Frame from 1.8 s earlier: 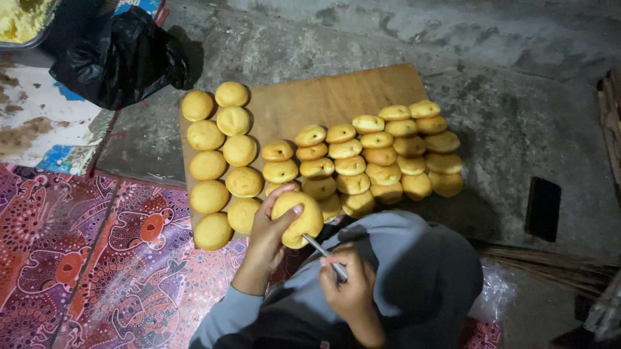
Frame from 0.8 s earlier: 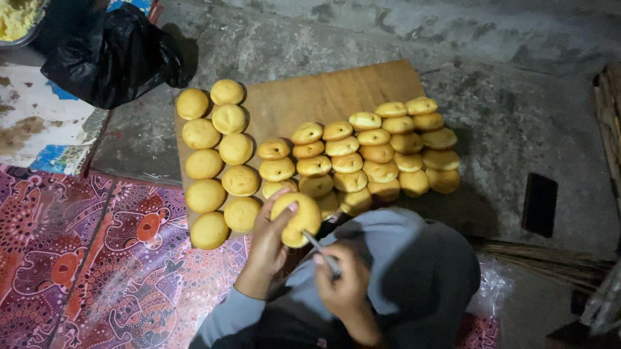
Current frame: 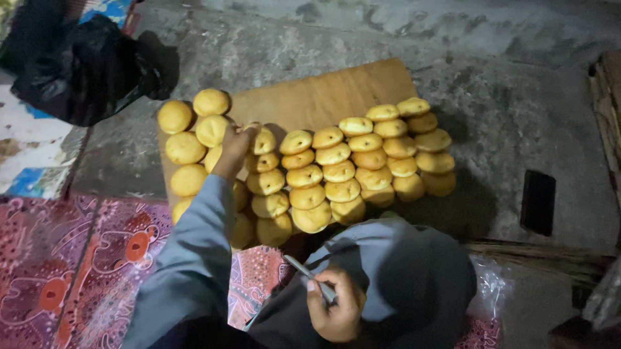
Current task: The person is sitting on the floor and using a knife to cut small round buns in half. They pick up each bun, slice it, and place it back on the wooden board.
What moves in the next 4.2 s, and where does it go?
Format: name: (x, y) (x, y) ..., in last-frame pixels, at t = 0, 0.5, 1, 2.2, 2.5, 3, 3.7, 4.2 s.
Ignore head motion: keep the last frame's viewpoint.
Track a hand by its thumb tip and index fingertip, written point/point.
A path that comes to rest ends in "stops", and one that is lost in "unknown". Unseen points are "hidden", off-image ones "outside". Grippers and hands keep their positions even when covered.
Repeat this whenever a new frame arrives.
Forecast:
small metal knife: (309, 275) (313, 271) (313, 273) (390, 174) (328, 159) (324, 164) (311, 168) (306, 167)
left hand: (254, 126)/(245, 124) (275, 154)/(247, 130) (277, 174)/(252, 138) (308, 187)/(299, 162) (315, 196)/(300, 171) (314, 194)/(300, 171) (314, 194)/(300, 172) (306, 190)/(294, 168)
right hand: (313, 280)/(321, 277) (319, 275)/(326, 274) (315, 276)/(323, 275) (399, 181)/(401, 171) (323, 160)/(325, 154) (320, 163)/(325, 156) (307, 169)/(315, 163) (301, 167)/(306, 160)

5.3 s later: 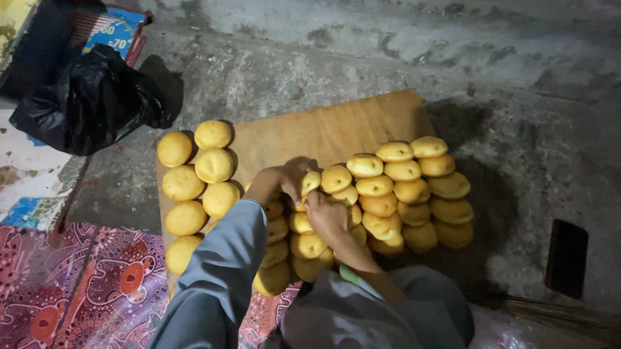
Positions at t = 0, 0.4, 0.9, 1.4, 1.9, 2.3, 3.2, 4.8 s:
small metal knife: (332, 196) (342, 192) (407, 218) (400, 236) (448, 241) (382, 286) (311, 297) outside
round golden bun: (230, 275) (230, 275) (230, 275) (230, 275) (254, 278) (238, 293) (236, 324) outside
left hand: (296, 204)/(314, 176) (296, 199)/(314, 158) (158, 260)/(150, 265) (210, 263)/(204, 264) (264, 265)/(239, 250) (255, 267)/(239, 252) (249, 281)/(255, 261) (251, 311)/(263, 291)
right hand: (302, 202)/(309, 194) (340, 192)/(343, 189) (400, 214)/(405, 210) (402, 237)/(405, 236) (452, 260)/(451, 248) (404, 288)/(388, 270) (322, 311)/(318, 295) (284, 345)/outside

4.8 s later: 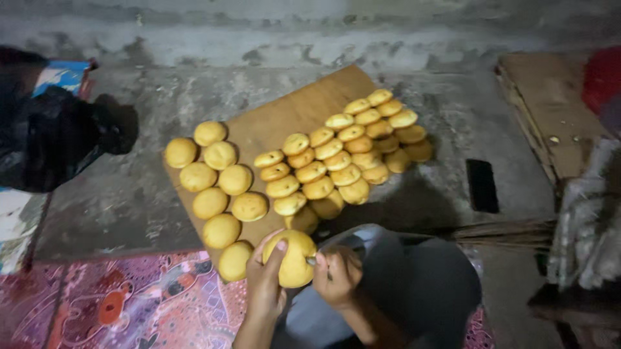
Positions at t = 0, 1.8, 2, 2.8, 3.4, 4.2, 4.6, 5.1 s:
small metal knife: (312, 261) hidden hidden hidden hidden (317, 245) (357, 221) (353, 229)
round golden bun: (290, 258) hidden hidden (253, 262) (282, 258) (305, 248) (282, 239) (280, 223)

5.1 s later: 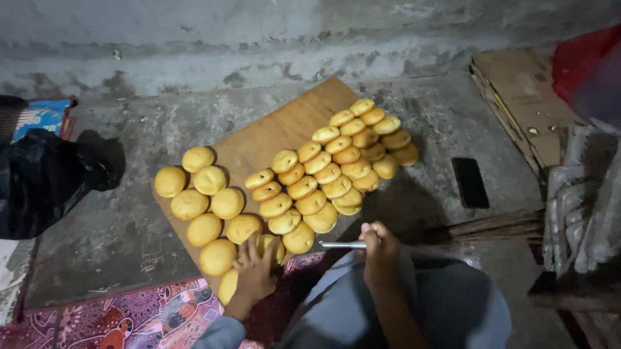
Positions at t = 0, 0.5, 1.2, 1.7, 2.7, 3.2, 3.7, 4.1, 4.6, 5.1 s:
small metal knife: (344, 245) (344, 243) (321, 266) (320, 287) (321, 284) (323, 284) (308, 282) (305, 274) (320, 257) (310, 231)
round golden bun: (271, 249) (259, 255) stops
round golden bun: (243, 228) (247, 228) (264, 260) (264, 278) (285, 292) (286, 300) (282, 302) (277, 296) (258, 237) (251, 238)
left hand: (275, 274)/(276, 236) (259, 240)/(233, 226) (246, 247)/(258, 234) (253, 266)/(257, 244) (290, 269)/(291, 255) (288, 267)/(294, 256) (275, 274)/(282, 258) (297, 317)/(274, 267) (264, 249)/(267, 225) (238, 207)/(212, 198)
right hand: (367, 225)/(365, 240) (360, 230)/(360, 242) (330, 265)/(328, 264) (325, 289)/(331, 288) (309, 270)/(311, 278) (310, 268)/(311, 276) (296, 268)/(304, 279) (300, 258)/(305, 264) (337, 234)/(337, 253) (327, 236)/(323, 238)

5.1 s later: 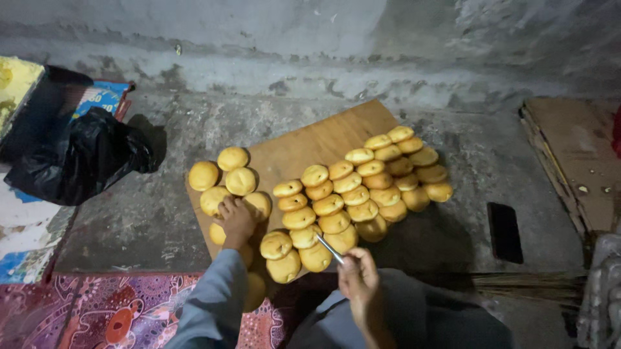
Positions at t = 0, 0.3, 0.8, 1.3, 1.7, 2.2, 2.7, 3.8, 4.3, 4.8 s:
small metal knife: (332, 251) (316, 263) (308, 294) (304, 304) (322, 308) (337, 310) (338, 307) (325, 300) (325, 291) (315, 297)
round golden bun: (255, 207) (262, 237) (263, 296) (273, 325) (276, 328) (290, 336) (299, 334) (292, 311) (266, 230) (263, 228)
left hand: (262, 211)/(239, 198) (253, 235)/(249, 225) (254, 272)/(263, 253) (288, 291)/(292, 271) (294, 287)/(301, 274) (304, 290)/(311, 279) (308, 287)/(312, 275) (308, 328)/(289, 275) (266, 235)/(276, 214) (236, 187)/(235, 178)
right hand: (349, 260)/(344, 260) (330, 269)/(327, 265) (314, 296)/(317, 292) (311, 298)/(314, 300) (331, 296)/(331, 301) (325, 288)/(324, 297) (325, 288)/(327, 298) (320, 282)/(323, 292) (341, 272)/(338, 287) (329, 276)/(329, 290)

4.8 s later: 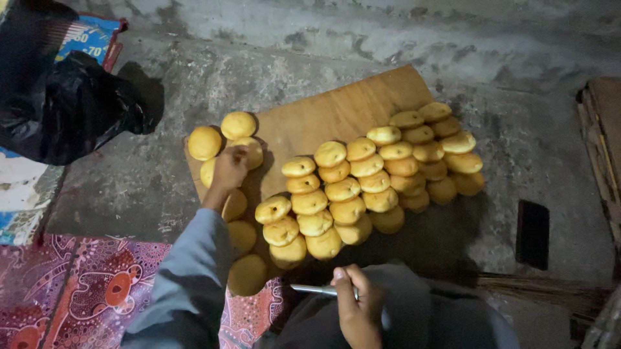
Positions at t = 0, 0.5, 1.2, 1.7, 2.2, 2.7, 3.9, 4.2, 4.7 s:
small metal knife: (320, 290) (324, 259) (321, 282) (323, 303) (328, 297) (328, 303) (343, 277) (339, 276) (350, 278)
round golden bun: (247, 153) (258, 163) (256, 278) (285, 312) (282, 303) (289, 341) (269, 297) (263, 271) (269, 191)
left hand: (245, 159)/(245, 149) (262, 171)/(244, 154) (248, 250)/(257, 227) (298, 276)/(291, 249) (291, 270)/(290, 247) (300, 286)/(308, 266) (282, 302)/(279, 244) (264, 281)/(269, 230) (274, 197)/(280, 177)
right hand: (338, 270)/(336, 283) (339, 256)/(334, 260) (329, 283)/(330, 280) (320, 291)/(324, 293) (332, 288)/(334, 291) (319, 285)/(318, 284) (363, 261)/(353, 271) (361, 270)/(356, 274) (376, 270)/(370, 280)

